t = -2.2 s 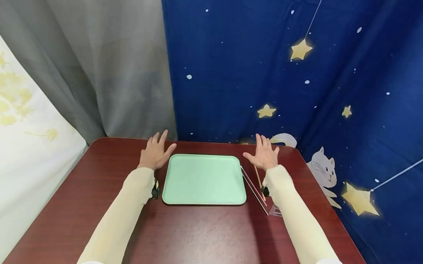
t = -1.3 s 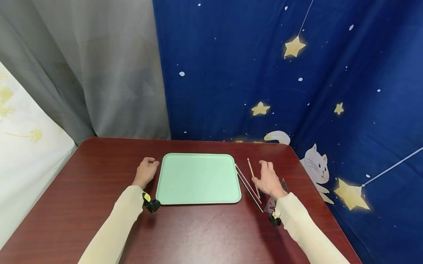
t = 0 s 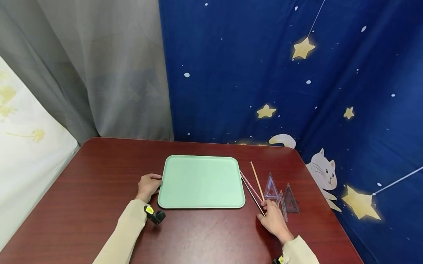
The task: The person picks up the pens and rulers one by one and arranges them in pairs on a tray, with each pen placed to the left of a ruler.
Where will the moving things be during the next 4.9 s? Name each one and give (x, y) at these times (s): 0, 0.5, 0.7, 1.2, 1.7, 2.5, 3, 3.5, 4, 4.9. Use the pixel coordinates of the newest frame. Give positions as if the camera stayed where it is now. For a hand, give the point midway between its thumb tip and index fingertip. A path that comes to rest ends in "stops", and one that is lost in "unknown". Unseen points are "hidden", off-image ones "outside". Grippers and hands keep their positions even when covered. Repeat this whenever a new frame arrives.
black pencil: (253, 197) (251, 196) (250, 196) (248, 197) (248, 197) (246, 193) (230, 186) (219, 184) (206, 183) (184, 181)
right hand: (257, 212) (257, 216) (257, 217) (253, 222) (253, 222) (245, 215) (230, 206) (216, 202) (203, 200) (178, 199)

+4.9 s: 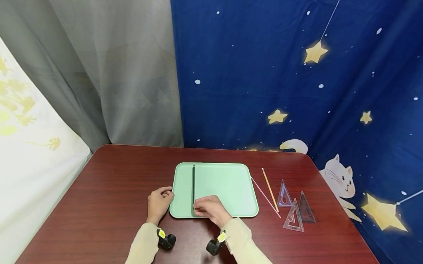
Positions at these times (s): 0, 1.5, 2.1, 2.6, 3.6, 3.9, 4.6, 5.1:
black pencil: (194, 188) (178, 192) stops
right hand: (189, 206) (175, 211) (175, 210) (190, 206) (214, 213) (221, 218) (242, 222) (253, 224)

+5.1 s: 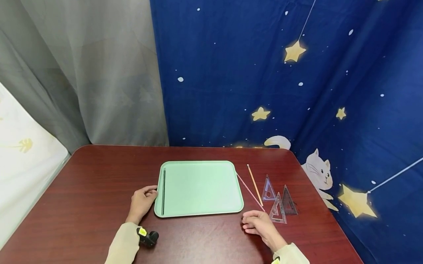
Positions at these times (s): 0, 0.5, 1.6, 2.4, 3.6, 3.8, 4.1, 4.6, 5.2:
clear triangle ruler: (278, 210) (278, 210) (278, 210) (277, 211) (275, 216) (274, 218) (274, 218) (273, 217) (267, 215)
right hand: (239, 219) (249, 218) (274, 216) (277, 217) (278, 224) (279, 224) (279, 224) (276, 220) (270, 214)

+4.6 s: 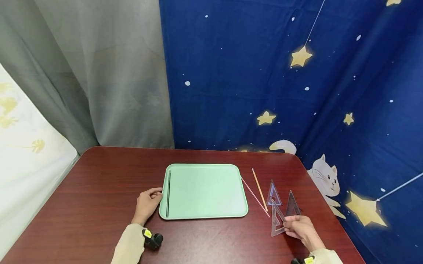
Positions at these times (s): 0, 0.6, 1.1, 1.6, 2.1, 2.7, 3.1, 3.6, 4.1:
clear triangle ruler: (278, 222) (272, 219) (265, 213) (256, 208) (248, 204) (238, 200) (230, 199) (222, 198) (214, 195)
right hand: (281, 225) (275, 219) (270, 214) (262, 208) (252, 203) (241, 202) (232, 201) (224, 201) (217, 200)

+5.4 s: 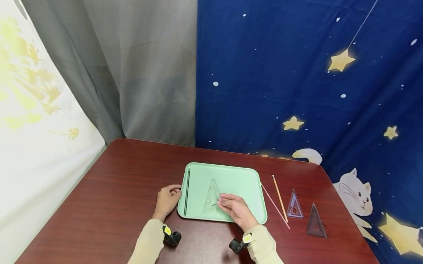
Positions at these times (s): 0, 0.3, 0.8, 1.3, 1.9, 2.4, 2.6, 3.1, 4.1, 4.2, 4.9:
clear triangle ruler: (213, 195) (208, 195) (201, 195) (199, 197) stops
right hand: (216, 199) (211, 199) (204, 198) (201, 199) (200, 200) (201, 203) (201, 202) (202, 203) (216, 203) (217, 203) (226, 205)

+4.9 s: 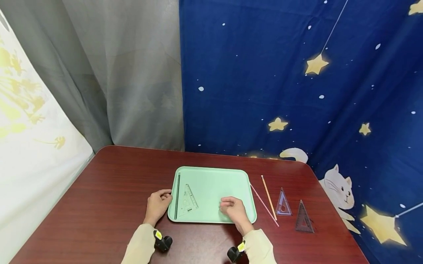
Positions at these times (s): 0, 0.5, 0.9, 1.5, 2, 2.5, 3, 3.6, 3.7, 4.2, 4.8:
right hand: (217, 206) (224, 207) (231, 210) (242, 211) (257, 212) (266, 213) (268, 212) (268, 213) (268, 213) (267, 215) (265, 217)

